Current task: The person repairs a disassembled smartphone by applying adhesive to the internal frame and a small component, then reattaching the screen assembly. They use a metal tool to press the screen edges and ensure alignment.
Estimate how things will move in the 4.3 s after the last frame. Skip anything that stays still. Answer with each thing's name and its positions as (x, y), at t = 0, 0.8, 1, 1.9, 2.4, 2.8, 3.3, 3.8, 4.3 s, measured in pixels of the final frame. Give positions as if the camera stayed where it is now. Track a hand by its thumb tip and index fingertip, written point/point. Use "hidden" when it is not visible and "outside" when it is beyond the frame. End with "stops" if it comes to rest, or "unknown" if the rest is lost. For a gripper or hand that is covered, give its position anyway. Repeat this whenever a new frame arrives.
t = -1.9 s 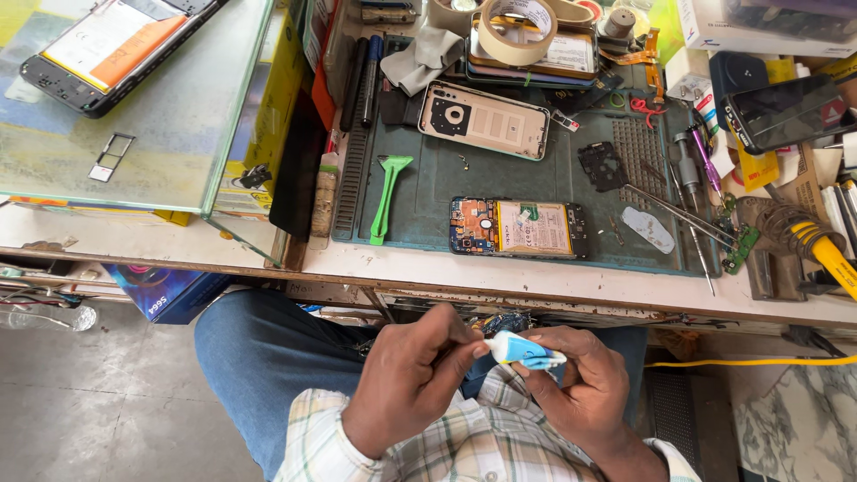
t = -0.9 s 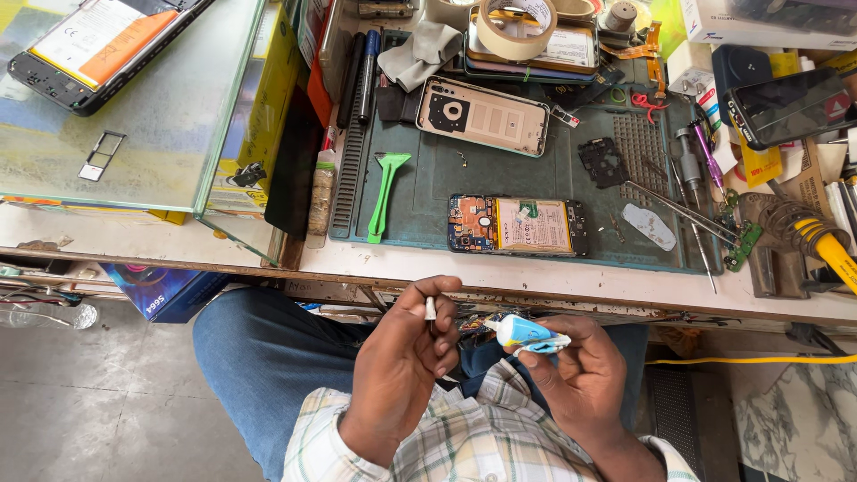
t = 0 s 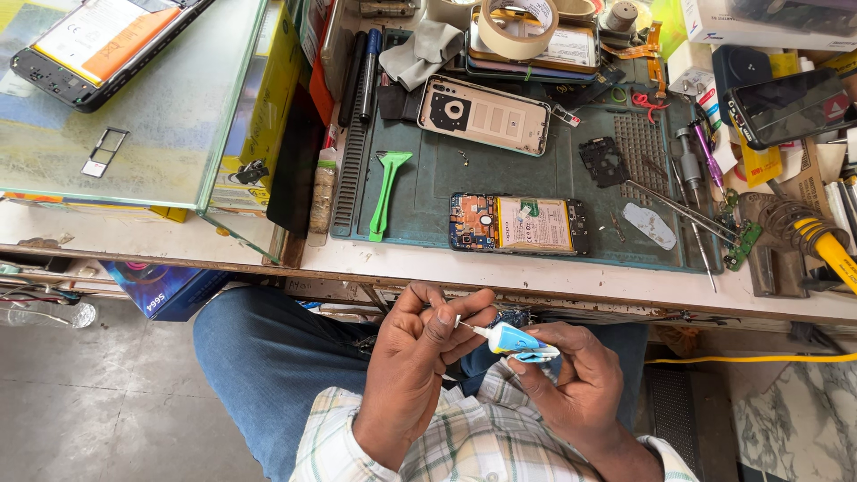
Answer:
blue and white glue tube: (520, 344) (524, 343) (523, 342) (523, 343) (515, 346) (526, 346) (526, 343) (685, 111) (680, 125)
small white glue cap: (457, 320) (459, 320) (461, 320) (459, 319) (472, 327) (484, 334) (483, 339) (655, 102) (664, 98)
left hand: (444, 303)/(444, 310) (446, 303)/(448, 309) (447, 302)/(449, 310) (443, 303)/(447, 311) (463, 317)/(459, 314) (490, 337)/(481, 305) (503, 340)/(483, 337) (437, 309)/(429, 331) (478, 352)/(466, 350)
right hand: (519, 364)/(534, 334) (523, 357)/(540, 331) (523, 356)/(540, 330) (521, 357)/(538, 331) (513, 363)/(533, 336) (524, 358)/(538, 332) (524, 356)/(529, 328) (688, 125)/(712, 100) (565, 237)/(570, 192)

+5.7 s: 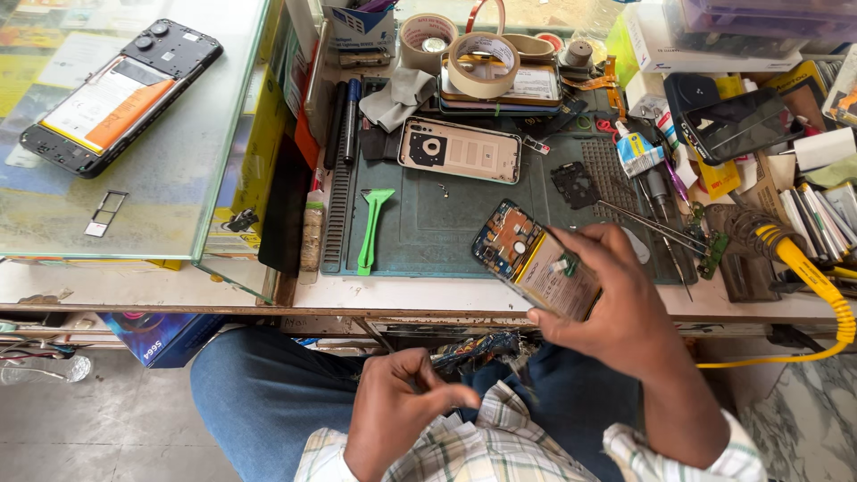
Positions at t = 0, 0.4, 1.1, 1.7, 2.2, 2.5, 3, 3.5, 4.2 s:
opened smartphone with exposed battery and circuit board: (538, 264) (513, 300) (487, 316) (484, 319) (476, 325) (477, 327) (480, 325) (479, 326) (477, 332)
left hand: (457, 397)/(429, 408) (455, 362)/(453, 364) (453, 338)/(458, 339) (449, 341)/(455, 346) (442, 342)/(444, 352) (444, 339)/(448, 345) stops
right hand: (536, 321)/(557, 228) (509, 353)/(543, 262) (483, 369)/(514, 279) (482, 377)/(507, 283) (470, 387)/(492, 300) (472, 383)/(489, 304) (472, 384)/(495, 304) (472, 384)/(494, 305) (478, 381)/(488, 315)

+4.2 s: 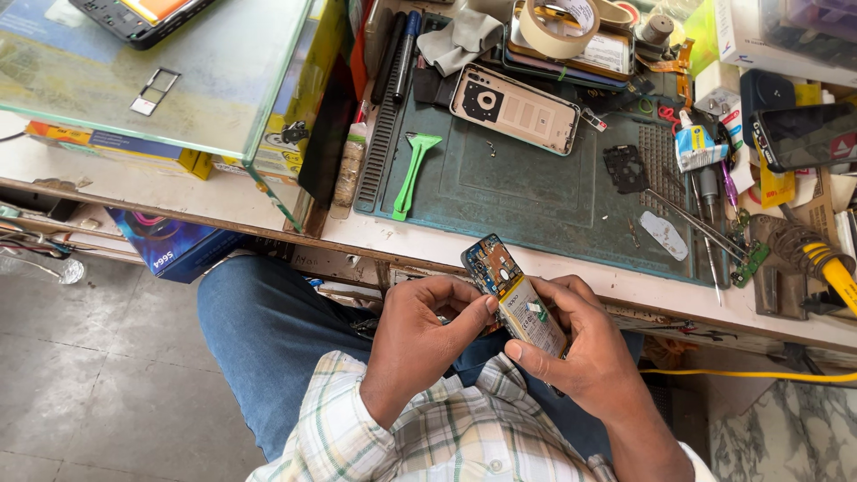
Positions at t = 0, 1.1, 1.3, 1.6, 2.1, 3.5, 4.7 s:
opened smartphone with exposed battery and circuit board: (516, 300) (582, 296) (577, 296) (575, 295) (577, 296) (571, 298) (590, 286)
left hand: (491, 302)/(490, 306) (560, 282)/(563, 290) (554, 284)/(553, 291) (549, 280)/(548, 291) (554, 285)/(552, 293) (556, 302)/(557, 285) (535, 300)/(576, 302)
right hand: (515, 348)/(525, 285) (581, 334)/(586, 280) (574, 333)/(581, 281) (568, 331)/(578, 281) (570, 330)/(582, 282) (567, 342)/(581, 277) (547, 326)/(643, 269)

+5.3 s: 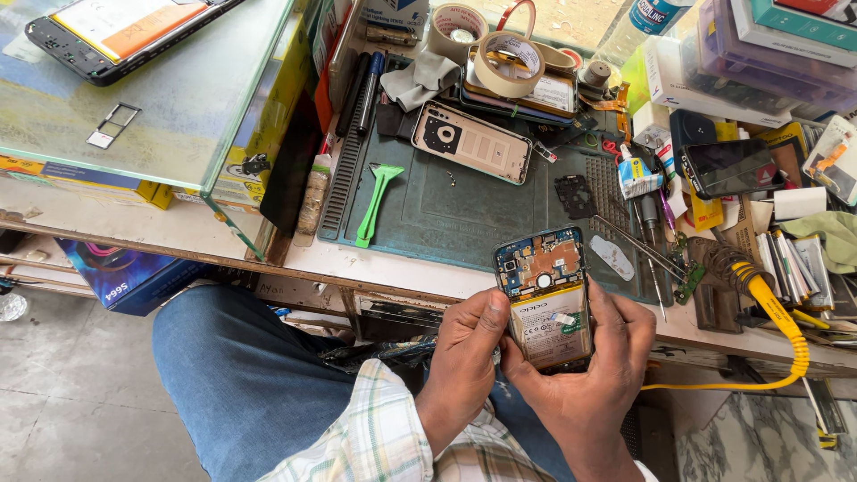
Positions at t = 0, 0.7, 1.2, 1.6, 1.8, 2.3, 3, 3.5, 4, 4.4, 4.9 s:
opened smartphone with exposed battery and circuit board: (545, 301) (488, 319) (490, 335) (493, 332) (495, 334) (496, 330) (493, 325) (500, 327) (488, 329) (474, 353) (491, 343)
left hand: (493, 297)/(538, 310) (442, 328)/(509, 264) (506, 383)/(466, 272) (525, 398)/(470, 275) (529, 402)/(470, 273) (539, 412)/(459, 273) (503, 358)/(448, 268) (508, 362)/(464, 267) (483, 356)/(483, 279) (462, 342)/(502, 322) (479, 362)/(489, 302)
right hand: (507, 340)/(592, 283) (489, 366)/(510, 297) (522, 347)/(509, 332) (521, 346)/(514, 339) (521, 347)/(516, 342) (522, 349)/(519, 346) (513, 350)/(513, 351) (519, 359)/(523, 354) (503, 362)/(499, 351) (494, 370)/(487, 357) (497, 365)/(496, 356)

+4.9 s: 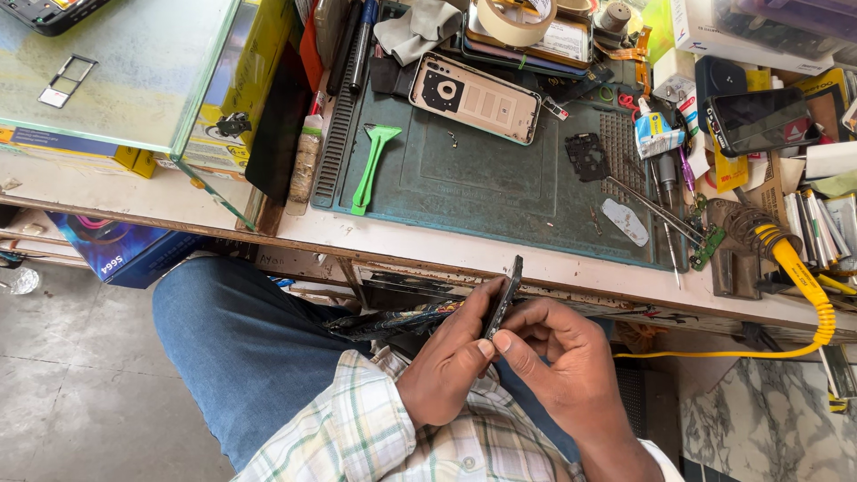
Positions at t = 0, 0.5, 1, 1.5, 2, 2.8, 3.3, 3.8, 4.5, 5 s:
opened smartphone with exposed battery and circuit board: (497, 319) (500, 318) (500, 321) (492, 327) (486, 335) (505, 313) (507, 315) (504, 312) (509, 308) (513, 311)
left hand: (484, 341)/(495, 276) (496, 348)/(498, 273) (492, 336)/(501, 279) (487, 330)/(522, 293) (481, 323)/(517, 313) (502, 345)/(489, 271) (500, 362)/(490, 264) (506, 359)/(479, 260) (501, 357)/(471, 251) (499, 368)/(468, 255)
right hand: (504, 342)/(503, 332) (506, 346)/(508, 341) (509, 333)/(506, 328) (514, 323)/(504, 325) (514, 325)/(511, 311) (513, 345)/(519, 332) (513, 344)/(522, 330) (512, 337)/(525, 330) (517, 344)/(524, 324) (521, 351)/(513, 315)

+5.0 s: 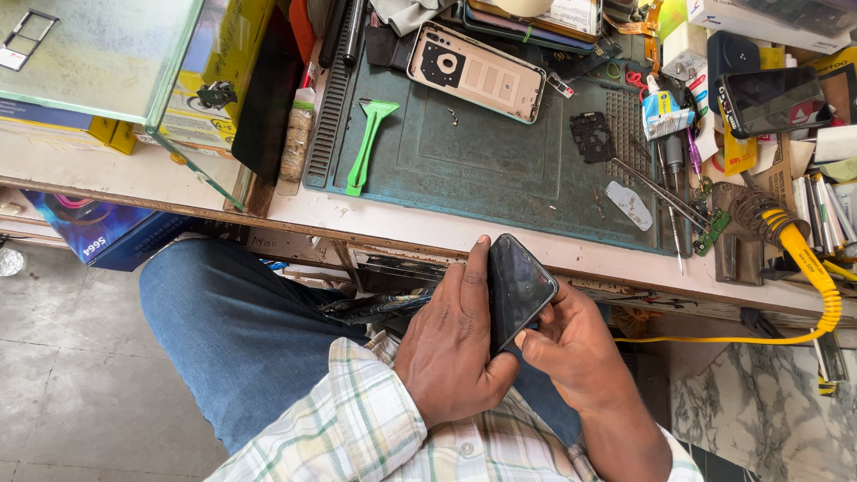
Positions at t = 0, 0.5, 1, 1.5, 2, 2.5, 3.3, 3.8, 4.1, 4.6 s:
opened smartphone with exposed battery and circuit board: (516, 296) (499, 301) (493, 311) (491, 313) (488, 323) (475, 319) (465, 336) (459, 346) (462, 348) (470, 341)
thin metal pry tool: (672, 214) (672, 214) (672, 214) (672, 214) (672, 214) (672, 214) hidden hidden (704, 207) hidden
metal tweezers: (662, 190) (662, 190) (662, 190) (662, 190) (662, 190) (662, 190) (669, 183) (645, 154) stops
left hand: (500, 354)/(469, 237) (498, 350)/(484, 251) (490, 354)/(507, 268) (491, 351)/(518, 279) (484, 320)/(520, 273) (473, 311)/(507, 279) (466, 326)/(495, 298) (471, 340)/(496, 298) (468, 351)/(480, 296) (477, 350)/(478, 288)
right hand: (521, 337)/(514, 300) (514, 325)/(525, 311) (508, 321)/(518, 309) (507, 322)/(512, 311) (509, 322)/(513, 313) (588, 266)/(594, 256) (694, 225)/(704, 209) (814, 209)/(817, 209) (730, 193)/(726, 194) (612, 280)/(615, 288)

